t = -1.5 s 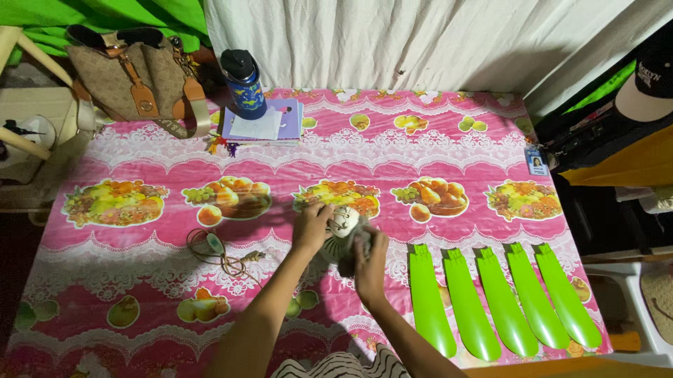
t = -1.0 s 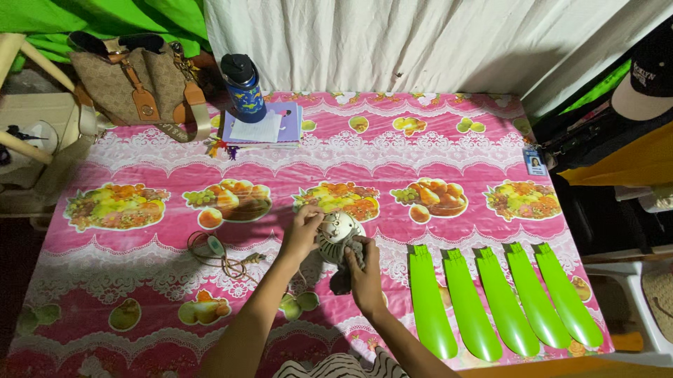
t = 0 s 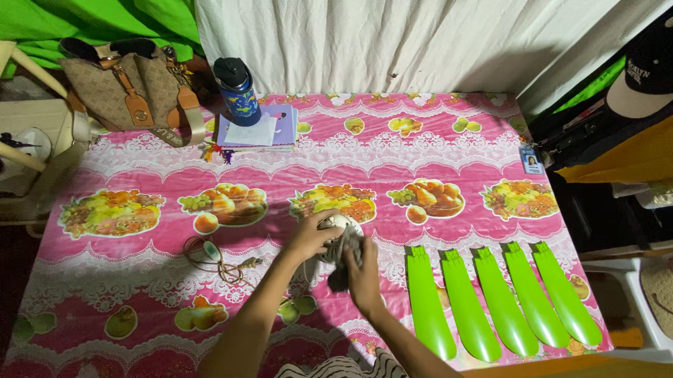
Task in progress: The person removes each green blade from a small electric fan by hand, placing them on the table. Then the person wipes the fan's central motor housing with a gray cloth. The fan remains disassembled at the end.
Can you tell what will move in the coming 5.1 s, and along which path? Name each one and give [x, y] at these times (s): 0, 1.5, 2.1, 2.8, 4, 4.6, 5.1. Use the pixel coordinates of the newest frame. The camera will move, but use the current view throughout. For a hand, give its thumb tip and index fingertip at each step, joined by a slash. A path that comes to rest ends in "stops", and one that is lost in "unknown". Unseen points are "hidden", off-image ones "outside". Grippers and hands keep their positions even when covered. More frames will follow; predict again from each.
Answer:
white and green fan motor housing: [338, 234] [328, 261] [330, 242] [324, 234] [323, 241] stops
gray cloth: [344, 261] [337, 287] [324, 294] [328, 265] [325, 274] stops
left hand: [342, 232]/[339, 213] [302, 299]/[317, 258] [315, 258]/[311, 234] [311, 248]/[307, 239] [309, 240]/[302, 235] [296, 241]/[300, 245] [298, 238]/[302, 246]
right hand: [349, 248]/[355, 238] [329, 259]/[329, 253] [335, 267]/[340, 258] [338, 240]/[333, 238] [333, 249]/[327, 242] [323, 252]/[325, 239] [326, 245]/[327, 234]

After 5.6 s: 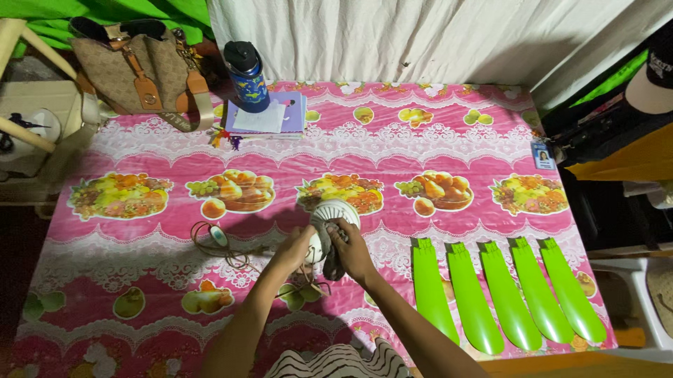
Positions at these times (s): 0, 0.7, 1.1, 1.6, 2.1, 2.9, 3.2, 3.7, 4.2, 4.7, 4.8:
white and green fan motor housing: [326, 229] [334, 221] [333, 222] [326, 227] [322, 228] [331, 217] [342, 214] [338, 222] [338, 237] [339, 231] [337, 231]
gray cloth: [333, 255] [337, 255] [335, 256] [334, 265] [326, 268] [335, 264] [348, 260] [339, 264] [342, 268] [341, 282] [338, 291]
left hand: [314, 226]/[312, 235] [334, 215]/[315, 208] [333, 217]/[318, 210] [320, 229]/[299, 226] [304, 238]/[320, 247] [303, 237]/[323, 247] [308, 231]/[330, 244] [306, 236]/[328, 252] [328, 242]/[314, 240] [325, 227]/[326, 233] [326, 226]/[331, 231]
right hand: [330, 229]/[329, 221] [348, 230]/[344, 224] [348, 234]/[345, 226] [345, 246]/[338, 240] [331, 248]/[329, 240] [340, 253]/[339, 241] [350, 245]/[347, 236] [341, 252]/[341, 241] [343, 254]/[338, 249] [338, 281]/[340, 260] [337, 285]/[341, 263]

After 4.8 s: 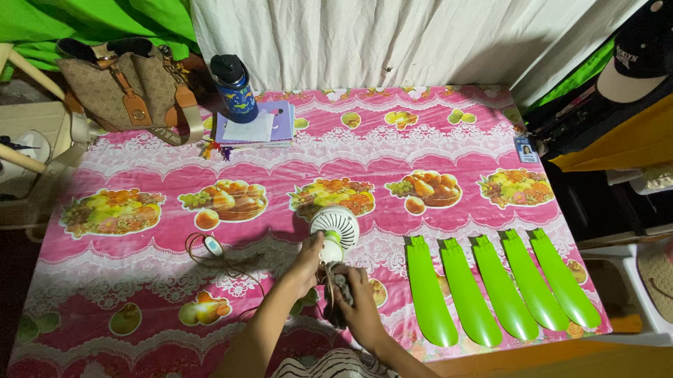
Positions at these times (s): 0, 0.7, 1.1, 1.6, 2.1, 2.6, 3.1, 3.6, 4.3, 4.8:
white and green fan motor housing: [332, 236] [328, 237] [322, 237] [329, 226] [337, 215] [342, 214] [342, 217] [341, 220] [335, 220] [331, 220]
gray cloth: [336, 295] [337, 268] [329, 273] [337, 263] [350, 251] [359, 249] [355, 261] [346, 268] [341, 265] [353, 277]
left hand: [322, 232]/[327, 236] [316, 246]/[319, 252] [314, 246]/[301, 247] [318, 246]/[322, 249] [319, 235]/[327, 239] [335, 241]/[340, 230] [325, 239]/[333, 242] [328, 240]/[339, 238] [322, 243]/[333, 243] [323, 238]/[332, 241]
right hand: [336, 289]/[338, 267] [341, 245]/[334, 241] [333, 253]/[328, 246] [343, 246]/[341, 236] [348, 230]/[346, 222] [358, 229]/[355, 220] [357, 242]/[354, 234] [348, 262]/[353, 249] [345, 267]/[348, 247] [354, 262]/[353, 250]

